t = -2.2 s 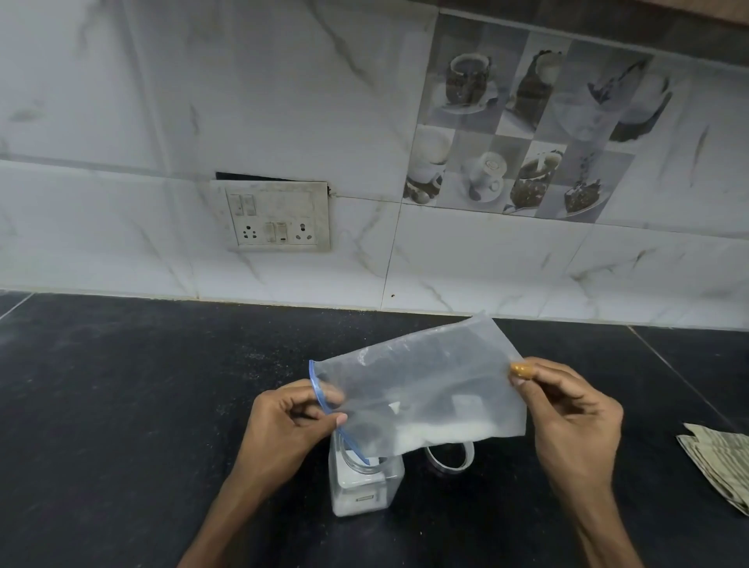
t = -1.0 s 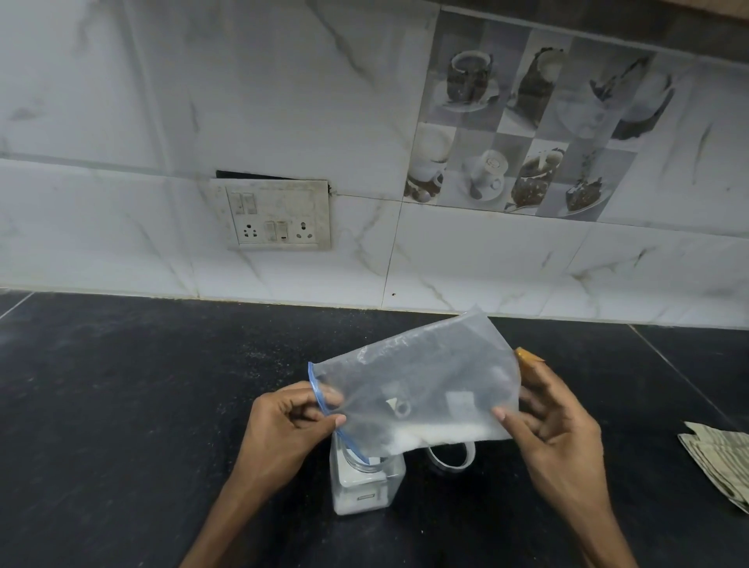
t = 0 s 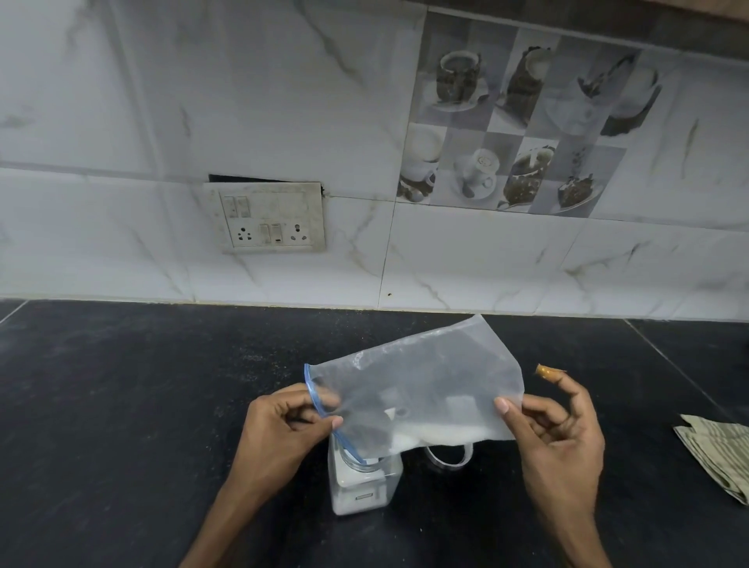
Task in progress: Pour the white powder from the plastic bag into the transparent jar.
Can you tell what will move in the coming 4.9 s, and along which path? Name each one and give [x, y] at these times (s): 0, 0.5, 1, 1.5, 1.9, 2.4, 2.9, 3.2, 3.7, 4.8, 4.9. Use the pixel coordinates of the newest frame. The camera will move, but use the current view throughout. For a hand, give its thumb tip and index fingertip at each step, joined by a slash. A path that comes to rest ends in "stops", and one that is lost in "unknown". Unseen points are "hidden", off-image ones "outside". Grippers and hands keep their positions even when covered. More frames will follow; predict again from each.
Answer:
right hand: [496, 403]/[536, 368] [489, 396]/[517, 364] [490, 392]/[517, 361] [491, 389]/[516, 357] [492, 391]/[515, 359] [491, 391]/[517, 359] [490, 390]/[510, 363] [488, 395]/[509, 367] [488, 392]/[511, 364] [490, 398]/[514, 369] [490, 398]/[514, 370]

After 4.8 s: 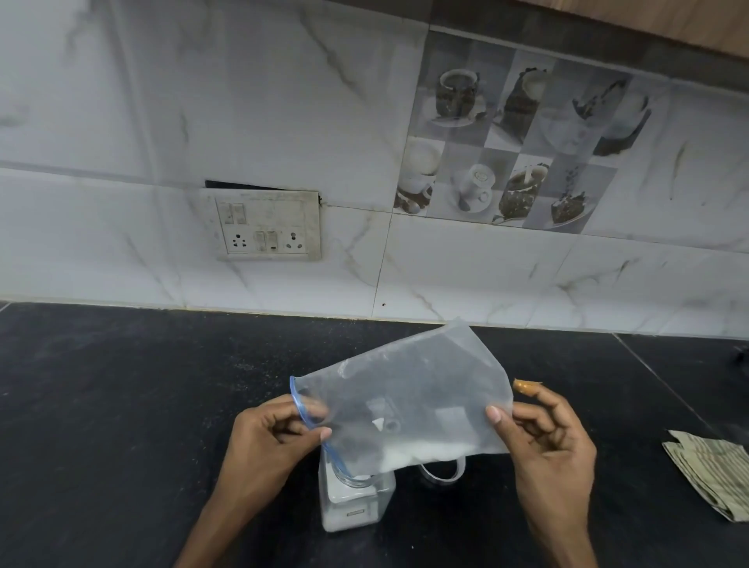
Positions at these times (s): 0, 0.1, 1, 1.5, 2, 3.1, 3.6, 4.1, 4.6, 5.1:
right hand: [487, 415]/[511, 386] [487, 414]/[511, 387] [487, 417]/[510, 389] [493, 412]/[515, 385] [492, 414]/[513, 389] [491, 410]/[509, 385] [491, 407]/[514, 381] [485, 407]/[513, 377] [482, 399]/[515, 362] [481, 394]/[515, 361]

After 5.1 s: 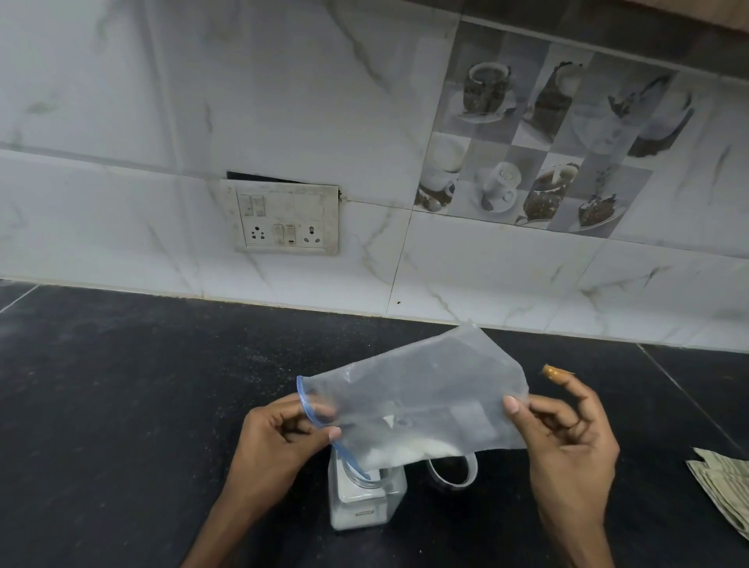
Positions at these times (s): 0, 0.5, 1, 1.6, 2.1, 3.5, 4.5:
clear plastic bag with blue zip: [418, 399] [412, 392] [418, 392] [414, 391] [414, 394] [425, 386] [420, 336]
left hand: [335, 436]/[339, 419] [336, 432]/[339, 416] [339, 431]/[343, 412] [337, 433]/[342, 419] [337, 430]/[340, 412] [344, 424]/[347, 403] [377, 322]/[376, 308]
right hand: [502, 402]/[540, 370] [501, 398]/[538, 367] [500, 394]/[535, 362] [501, 394]/[534, 365] [499, 391]/[534, 362] [519, 388]/[557, 358] [491, 357]/[552, 289]

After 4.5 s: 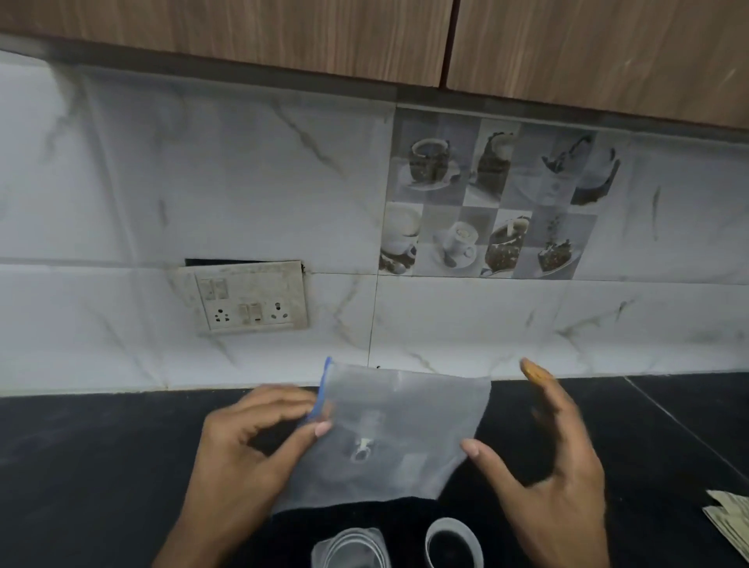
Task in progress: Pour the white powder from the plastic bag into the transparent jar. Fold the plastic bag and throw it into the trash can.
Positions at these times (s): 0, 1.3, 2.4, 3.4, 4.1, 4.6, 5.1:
clear plastic bag with blue zip: [384, 436] [353, 420] [342, 463] [262, 453] [247, 471] stops
square transparent jar: [351, 554] [351, 554] [351, 554] [351, 554] outside outside outside
round metal-rimmed jar lid: [453, 547] [453, 547] [453, 547] [443, 542] [373, 527] [356, 560] [355, 558]
left hand: [336, 425]/[333, 409] [298, 417]/[307, 404] [288, 437]/[315, 455] [255, 464]/[243, 444] outside/[344, 512] outside/[342, 522] outside/[347, 524]
right hand: [464, 450]/[516, 364] [407, 432]/[422, 382] [376, 438]/[383, 455] [413, 555]/[440, 490] outside/[381, 533] outside/[353, 539] outside/[359, 537]

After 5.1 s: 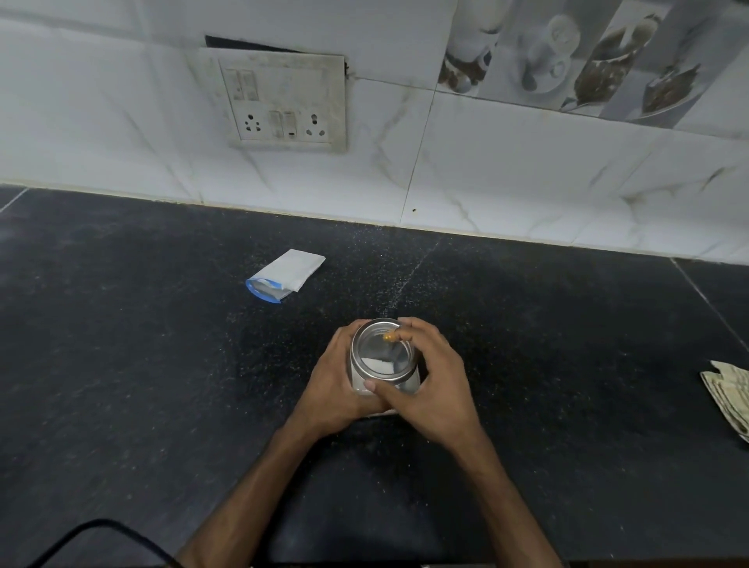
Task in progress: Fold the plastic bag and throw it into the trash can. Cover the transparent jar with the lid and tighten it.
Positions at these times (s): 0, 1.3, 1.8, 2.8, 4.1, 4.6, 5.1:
clear plastic bag with blue zip: [286, 274] [286, 274] [292, 272] outside hidden hidden hidden
square transparent jar: [384, 376] [375, 372] [372, 377] [372, 377] [369, 369] [374, 353] [364, 338]
round metal-rimmed jar lid: [384, 349] [382, 348] [383, 347] [362, 378] [377, 357] [385, 330] [379, 309]
left hand: [401, 399]/[378, 324] [398, 397]/[380, 321] [274, 258]/[258, 258] outside [395, 393]/[363, 316] [398, 363]/[381, 308] [395, 342]/[380, 296]
right hand: [367, 383]/[390, 334] [357, 374]/[372, 322] [357, 373]/[371, 318] [353, 374]/[367, 325] [356, 362]/[377, 312] [350, 340]/[372, 290] [341, 322]/[367, 281]

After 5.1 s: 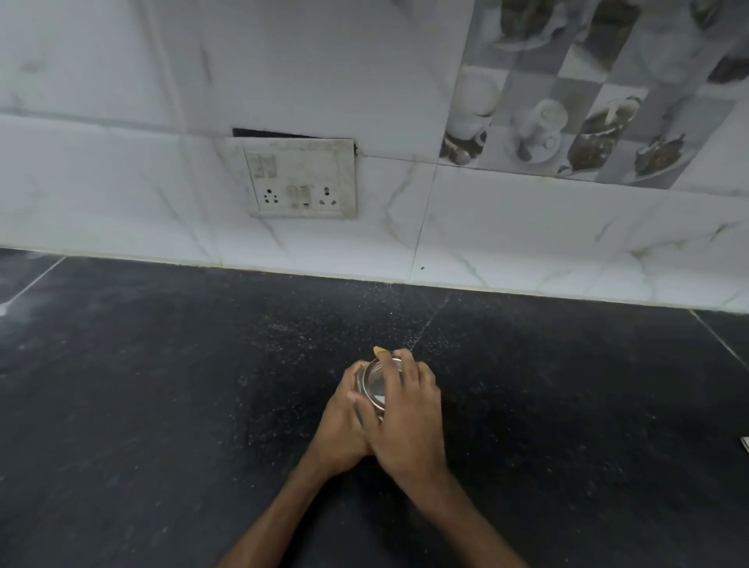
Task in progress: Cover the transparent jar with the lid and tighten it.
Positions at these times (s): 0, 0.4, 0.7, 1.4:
left hand: [405, 411]/[389, 363] [400, 439]/[383, 368] [407, 435]/[383, 370] [408, 417]/[379, 354]
right hand: [351, 391]/[376, 347] [375, 406]/[405, 325] [363, 426]/[384, 345] [350, 376]/[353, 349]

